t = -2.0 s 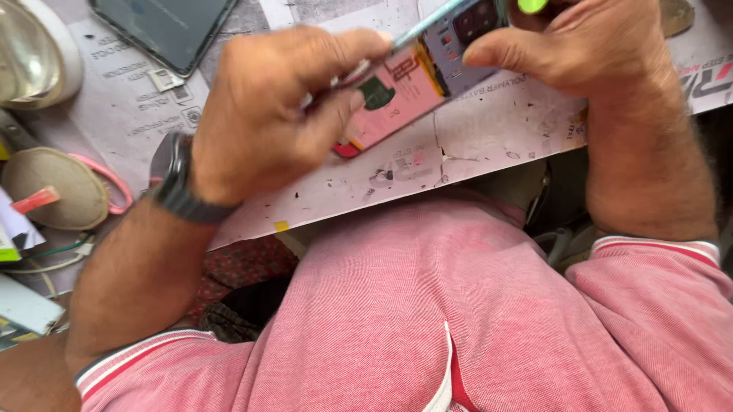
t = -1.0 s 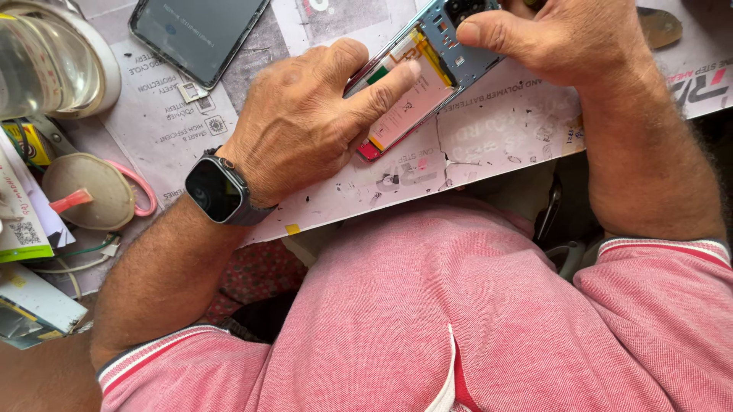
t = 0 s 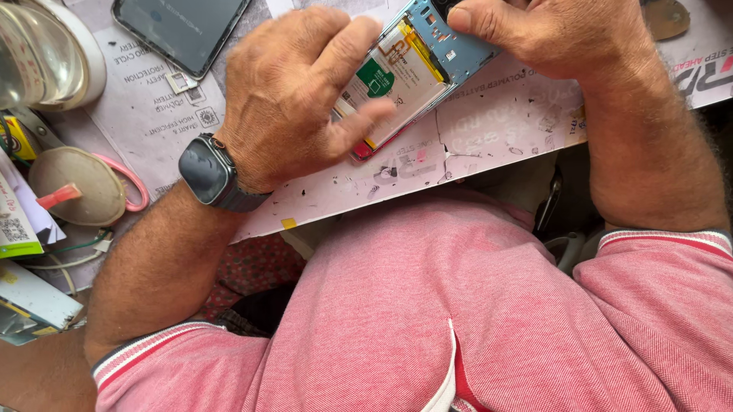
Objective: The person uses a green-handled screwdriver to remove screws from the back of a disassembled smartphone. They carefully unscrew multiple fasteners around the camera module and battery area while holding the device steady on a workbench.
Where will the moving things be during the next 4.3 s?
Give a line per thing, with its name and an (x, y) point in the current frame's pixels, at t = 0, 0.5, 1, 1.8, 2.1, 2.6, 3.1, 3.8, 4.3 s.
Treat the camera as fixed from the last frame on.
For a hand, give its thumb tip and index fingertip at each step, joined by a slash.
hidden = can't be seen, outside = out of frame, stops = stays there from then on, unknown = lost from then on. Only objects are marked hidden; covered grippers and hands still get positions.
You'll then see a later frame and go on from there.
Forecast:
opened blue smartphone: (415, 71) (401, 78) (396, 96) stops
green-handled screwdriver: hidden hidden (459, 24) (467, 20) (452, 56) (459, 49) (435, 66) (435, 50) (438, 54)
left hand: (387, 109)/(373, 23) (389, 141)/(380, 36) (384, 135)/(367, 59) (379, 139)/(367, 67) (381, 139)/(370, 67) stops

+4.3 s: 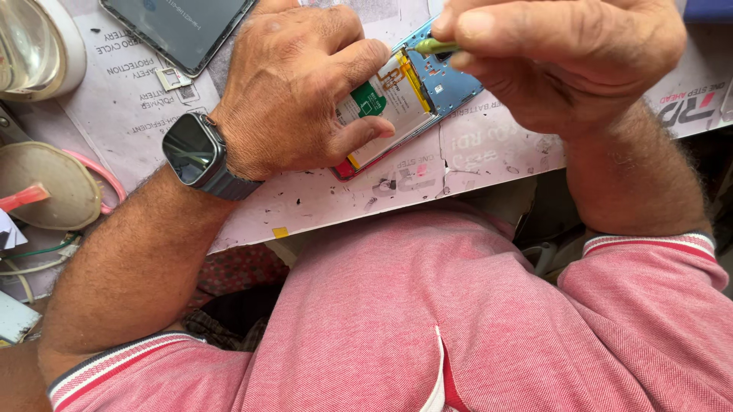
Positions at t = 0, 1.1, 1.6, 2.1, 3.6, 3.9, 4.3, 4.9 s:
opened blue smartphone: (399, 93) (404, 91) (389, 90) (391, 75) (393, 64) (393, 77) (381, 70) (399, 89)
green-handled screwdriver: (451, 46) (457, 51) (468, 14) outside hidden (447, 25) (428, 12) (460, 32)
left hand: (385, 137)/(378, 63) (385, 137)/(376, 68) (385, 120)/(386, 41) (381, 108)/(377, 35) (389, 97)/(373, 28) (384, 111)/(371, 38) (369, 112)/(348, 44) (382, 129)/(371, 57)
right hand: (457, 57)/(467, 39) (461, 67)/(476, 61) (457, 58)/(457, 33) (454, 28)/(456, 7) (464, 14)/outside (448, 37)/(463, 1) (435, 16)/outside (467, 62)/(489, 31)

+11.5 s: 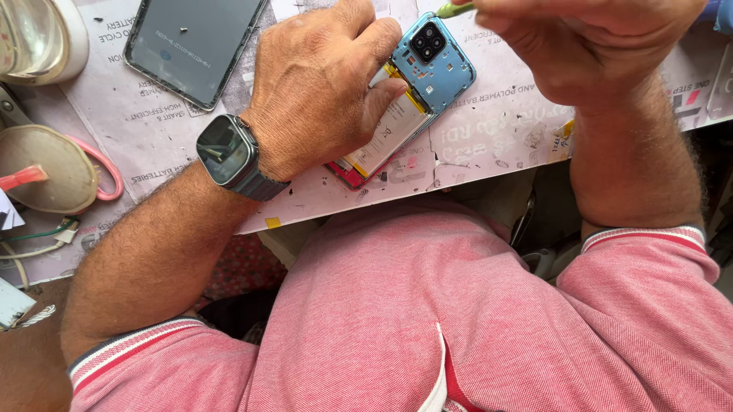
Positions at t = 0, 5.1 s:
left hand: (402, 94)/(389, 43) (415, 57)/(394, 19)

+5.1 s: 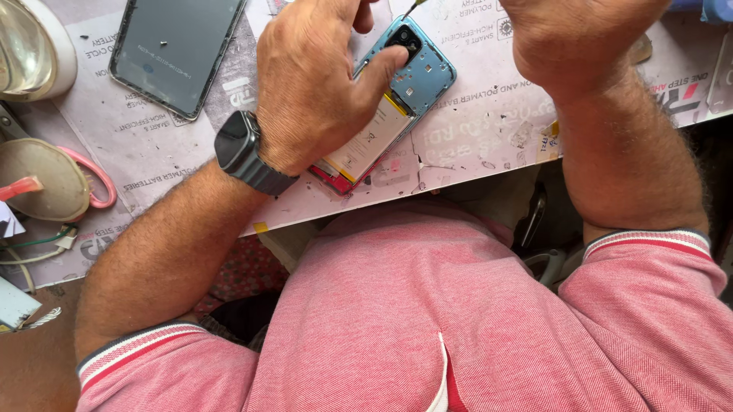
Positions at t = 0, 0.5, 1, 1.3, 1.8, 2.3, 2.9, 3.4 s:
green-handled screwdriver: hidden hidden (475, 33) (476, 42) (467, 98) (441, 76) (435, 82) (545, 60)
left hand: (401, 61)/(375, 24) (243, 22)/(232, 30) (245, 47)/(211, 40) (394, 69)/(372, 41) (393, 53)/(394, 33) (396, 55)/(406, 30) (396, 61)/(414, 29) (405, 73)/(411, 35)

